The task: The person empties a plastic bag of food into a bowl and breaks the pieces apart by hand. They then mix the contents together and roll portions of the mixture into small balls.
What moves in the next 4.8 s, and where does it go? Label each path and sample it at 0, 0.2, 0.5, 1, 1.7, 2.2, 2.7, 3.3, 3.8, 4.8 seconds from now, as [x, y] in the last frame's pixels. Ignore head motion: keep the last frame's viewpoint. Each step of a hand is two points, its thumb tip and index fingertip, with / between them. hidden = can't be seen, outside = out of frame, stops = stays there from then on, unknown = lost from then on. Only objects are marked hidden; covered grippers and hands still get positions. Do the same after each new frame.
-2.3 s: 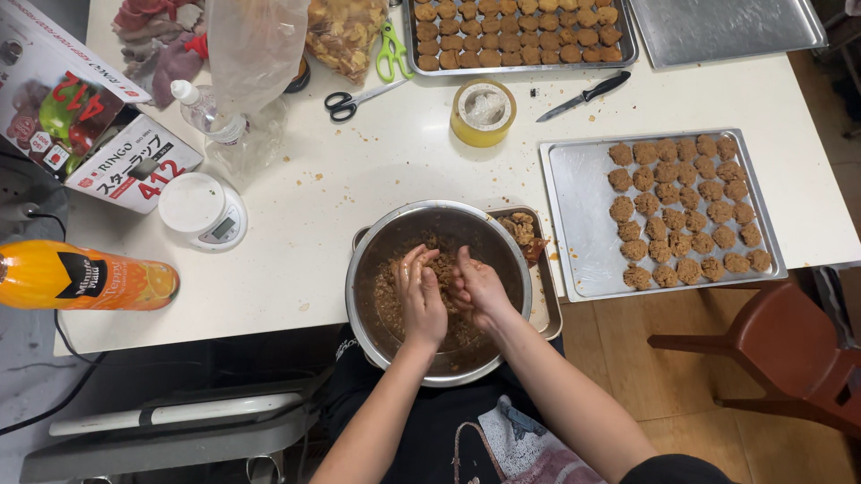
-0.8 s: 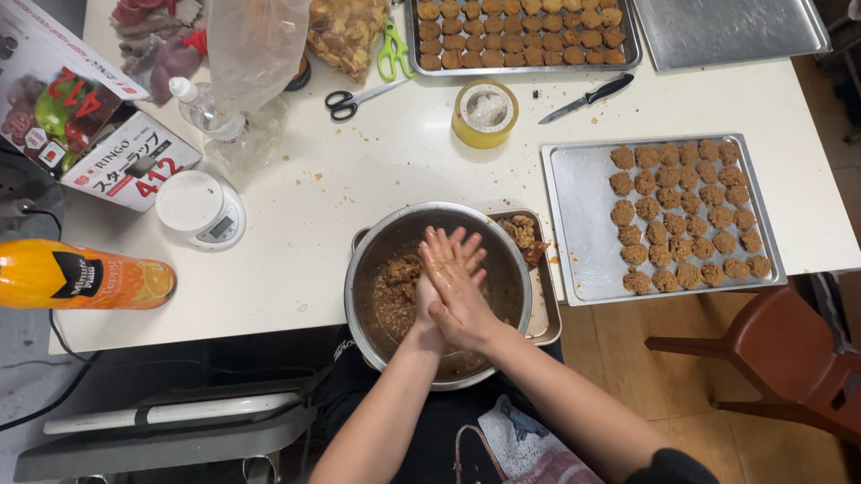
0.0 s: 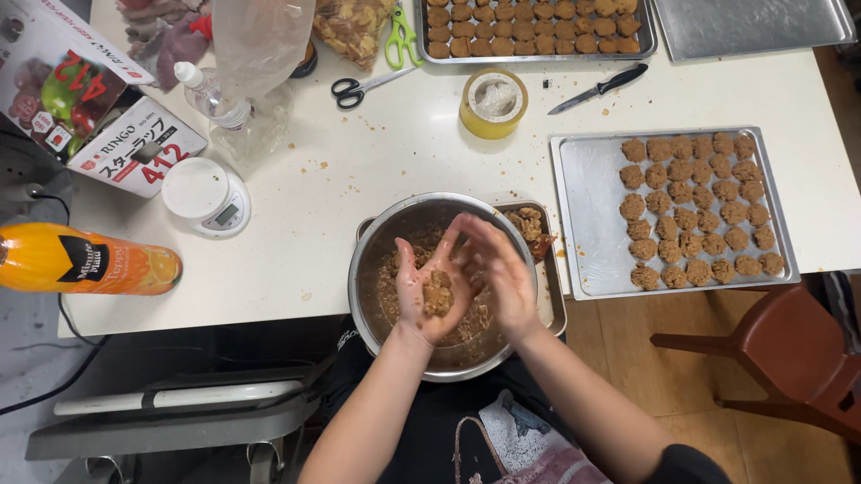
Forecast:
small lump of brown food mixture: [437, 293] [437, 293] [444, 293] [447, 286] [472, 275] [465, 278] [470, 279] hidden hidden [443, 276]
left hand: [392, 233]/[465, 212] [391, 238]/[460, 216] [399, 239]/[465, 213] [404, 238]/[461, 218] [407, 245]/[443, 235] [414, 243]/[452, 237] [415, 243]/[453, 237] [418, 246]/[456, 244] [394, 246]/[412, 274] [428, 249]/[447, 238]
right hand: [521, 272]/[484, 213] [455, 298]/[450, 268] [448, 304]/[445, 277] [445, 309]/[440, 270] [477, 246]/[470, 250] [474, 243]/[463, 267] [501, 235]/[491, 276] [441, 278]/[441, 271] [468, 287]/[464, 258] [466, 288]/[464, 265]

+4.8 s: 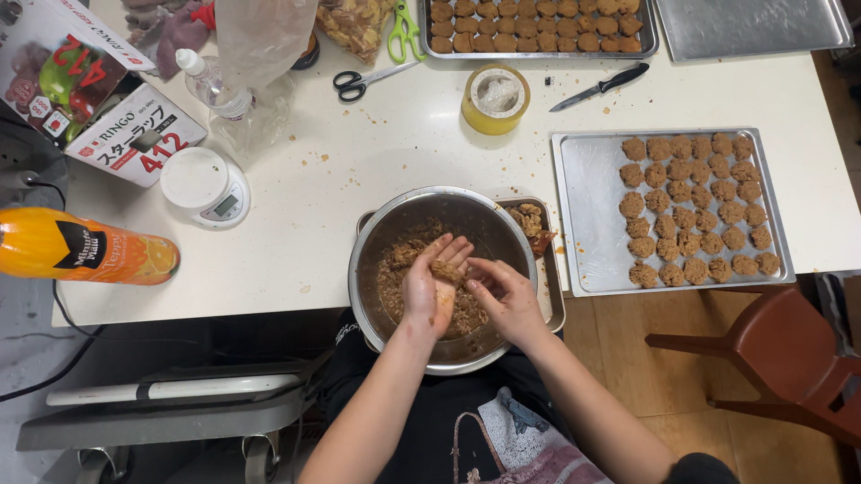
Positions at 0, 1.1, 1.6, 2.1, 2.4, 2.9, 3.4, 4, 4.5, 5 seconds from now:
loose crumbly brown food mixture: [428, 288] [428, 288] [428, 288] [428, 288] [428, 288] [428, 288] [428, 288] [428, 288] [437, 278] [442, 274]
left hand: [432, 246]/[451, 235] [426, 253]/[462, 225] [407, 236]/[441, 222] [401, 255]/[437, 240] [394, 253]/[427, 243] [400, 255]/[421, 249] [418, 267]/[443, 265] [418, 270]/[440, 267] [393, 254]/[406, 242] [394, 254]/[403, 240]
right hand: [470, 285]/[468, 262] [596, 358]/[565, 359] unknown

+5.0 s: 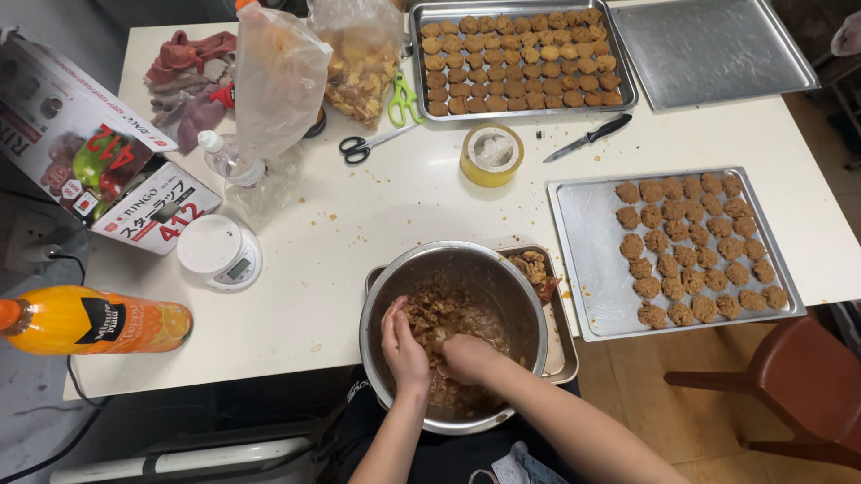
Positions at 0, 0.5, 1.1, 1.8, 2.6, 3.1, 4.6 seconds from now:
loose crumbly brown food mixture: [444, 329] [445, 344] [444, 348] [442, 344] [445, 347] [447, 352] [459, 345]
left hand: [396, 312]/[404, 297] [396, 310]/[406, 296] [399, 311]/[409, 298] [402, 310]/[405, 300] [428, 312]/[420, 299] [451, 322]/[445, 307] [430, 310]/[418, 297]
right hand: [443, 371]/[441, 356] [463, 298]/[479, 328] [460, 301]/[461, 307] [460, 320]/[464, 278] [459, 285]/[459, 293] [454, 310]/[457, 277] [547, 267]/[552, 256]

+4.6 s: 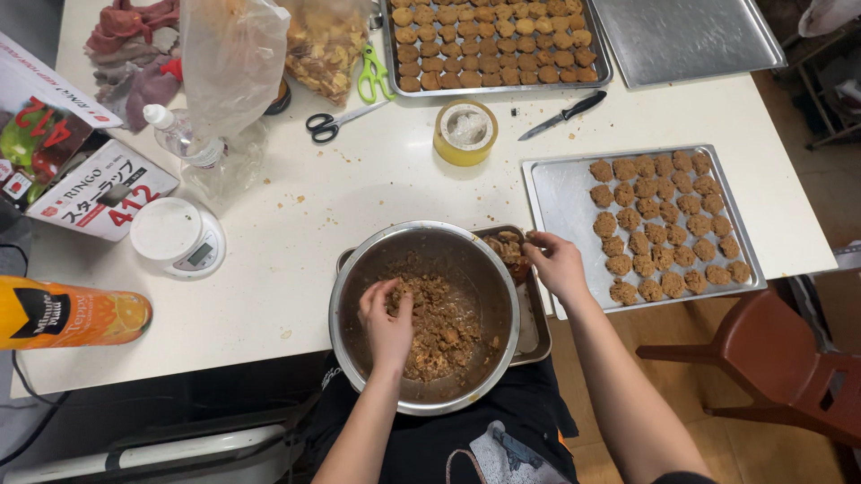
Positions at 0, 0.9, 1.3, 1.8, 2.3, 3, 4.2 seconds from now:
flat reddish-brown food scrap: hidden [426, 286] [420, 289] [418, 291] [412, 282] [517, 245] [514, 248]
left hand: [409, 294]/[397, 281] [419, 296]/[424, 313] [416, 300]/[416, 295] [418, 297]/[418, 299] [406, 285]/[406, 283] [428, 312]/[424, 300] [420, 297]/[420, 300]
right hand: [527, 248]/[532, 237] [436, 291]/[438, 285] [430, 301]/[423, 285] [425, 296]/[423, 281] [441, 290]/[435, 264] [518, 256]/[522, 254] [436, 304]/[445, 316]

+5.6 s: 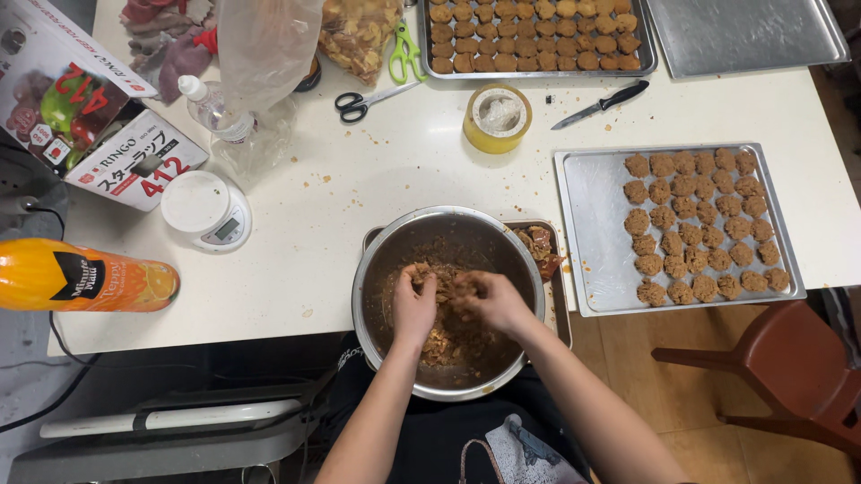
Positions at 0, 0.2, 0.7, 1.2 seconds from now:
left hand: [432, 274]/[423, 268] [466, 289]/[462, 285] [459, 289]/[454, 282] [444, 285]/[441, 283]
right hand: [461, 303]/[456, 286] [467, 284]/[466, 273] [468, 286]/[471, 262] [464, 283]/[460, 272]

